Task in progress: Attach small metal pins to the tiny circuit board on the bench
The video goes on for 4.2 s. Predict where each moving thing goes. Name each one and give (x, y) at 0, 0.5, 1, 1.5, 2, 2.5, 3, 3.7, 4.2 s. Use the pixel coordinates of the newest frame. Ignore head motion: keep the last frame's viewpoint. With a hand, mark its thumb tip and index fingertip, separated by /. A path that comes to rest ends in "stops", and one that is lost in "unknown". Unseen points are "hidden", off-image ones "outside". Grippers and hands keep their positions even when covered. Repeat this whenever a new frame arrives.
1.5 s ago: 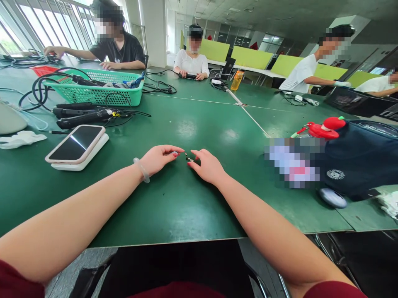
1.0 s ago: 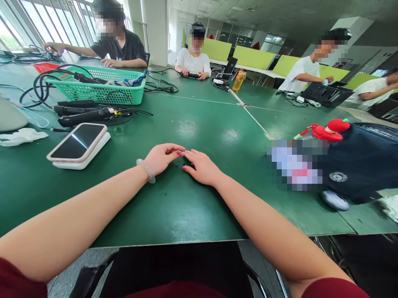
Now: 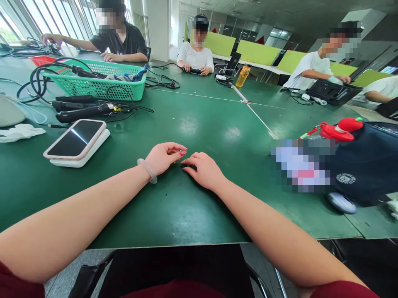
tiny blue circuit board: (182, 152) (182, 153) (188, 157) (187, 160) (182, 156) (182, 157) (184, 159) (185, 160) (186, 163)
left hand: (187, 154)/(186, 151) (183, 159)/(187, 150) (189, 163)/(192, 155) (190, 165)/(193, 152) (183, 160)/(189, 152) (185, 161)/(188, 156) (186, 164)/(187, 157) (186, 165)/(187, 159) (190, 168)/(188, 161)
right hand: (184, 169)/(182, 165) (196, 157)/(189, 158) (192, 155)/(191, 158) (192, 157)/(189, 160) (194, 160)/(191, 162) (194, 169)/(195, 171) (196, 165)/(195, 168) (196, 164)/(195, 168) (192, 164)/(190, 165)

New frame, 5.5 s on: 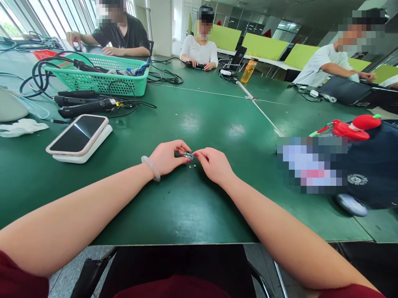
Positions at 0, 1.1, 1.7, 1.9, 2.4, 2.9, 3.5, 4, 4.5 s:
right hand: (196, 155)/(192, 158) (197, 154)/(195, 158) (193, 157)/(192, 158) (193, 157)/(194, 157) (186, 163)/(185, 164) (195, 156)/(194, 157) (196, 155)/(192, 155) (195, 167)/(197, 169) (197, 166)/(195, 165)

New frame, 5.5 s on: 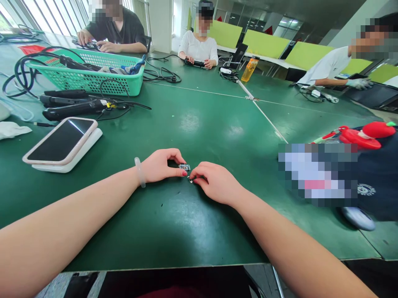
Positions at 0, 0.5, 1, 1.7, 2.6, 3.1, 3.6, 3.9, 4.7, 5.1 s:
small metal pin: (188, 177) (188, 173) (187, 168) hidden hidden hidden hidden hidden hidden hidden
left hand: (188, 174)/(183, 166) (188, 174)/(184, 165) (191, 176)/(185, 167) (189, 171)/(188, 162) (128, 137)/(134, 133) (118, 138)/(121, 135) (122, 134)/(124, 131) (126, 135)/(128, 134) (183, 168)/(180, 172) (188, 168)/(184, 171)
right hand: (196, 179)/(191, 182) (199, 175)/(198, 179) (193, 166)/(191, 170) (191, 168)/(191, 166) (200, 160)/(204, 170) (204, 159)/(208, 170) (203, 161)/(207, 171) (202, 162)/(205, 172) (199, 165)/(197, 169) (194, 179)/(194, 172)

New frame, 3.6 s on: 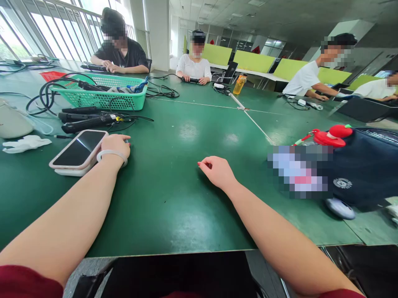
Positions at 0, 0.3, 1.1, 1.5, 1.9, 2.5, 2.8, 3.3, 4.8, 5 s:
tiny blue circuit board: hidden hidden (180, 168) (181, 165) (179, 160) (182, 161) (183, 163) (186, 165) (187, 170) (186, 169)
left hand: (130, 143)/(131, 140) (133, 143)/(134, 143) (182, 168)/(180, 172) (187, 167)/(183, 170) (183, 162)/(187, 160) (183, 162)/(186, 160) (184, 167)/(188, 161) (185, 170)/(191, 162) (186, 174)/(193, 163) (185, 174)/(193, 164)
right hand: (199, 163)/(203, 172) (199, 164)/(202, 173) (196, 167)/(194, 171) (192, 178)/(192, 173) (189, 175)/(189, 176) (195, 167)/(194, 170) (195, 165)/(195, 168) (194, 168)/(192, 169) (189, 171)/(189, 172) (189, 171)/(187, 171)

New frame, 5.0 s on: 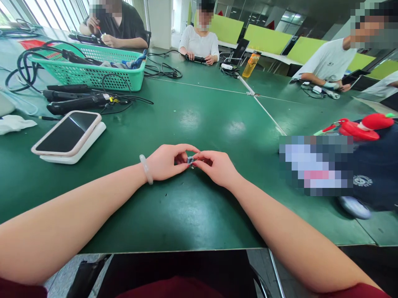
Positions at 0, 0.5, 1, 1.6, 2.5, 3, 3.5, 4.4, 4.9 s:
left hand: (189, 165)/(198, 154) (190, 167)/(200, 152) (191, 166)/(197, 153) (189, 159)/(192, 159) (189, 160)/(193, 154) (187, 161)/(193, 154) (194, 167)/(191, 158) stops
right hand: (193, 163)/(191, 162) (194, 160)/(193, 164) (193, 162)/(189, 166) (197, 165)/(196, 168) (195, 164)/(195, 165) (200, 160)/(197, 160) (200, 157)/(191, 155) (194, 159)/(190, 164) (197, 158)/(191, 161)

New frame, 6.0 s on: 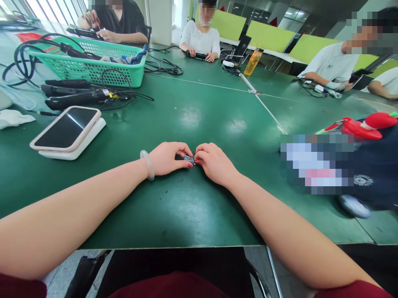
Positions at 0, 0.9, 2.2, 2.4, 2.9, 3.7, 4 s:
tiny blue circuit board: (190, 159) (188, 159) (185, 148) (188, 151) (189, 151) (188, 146) (188, 146)
left hand: (192, 165)/(191, 158) (194, 167)/(191, 159) (192, 155)/(185, 147) (194, 159)/(189, 151) (195, 159)/(191, 150) (193, 153)/(189, 145) (193, 152)/(189, 146)
right hand: (197, 159)/(196, 163) (194, 157)/(192, 161) (196, 151)/(194, 153) (196, 149)/(194, 152) (196, 150)/(193, 154) (194, 163)/(194, 157) (193, 163)/(194, 166)

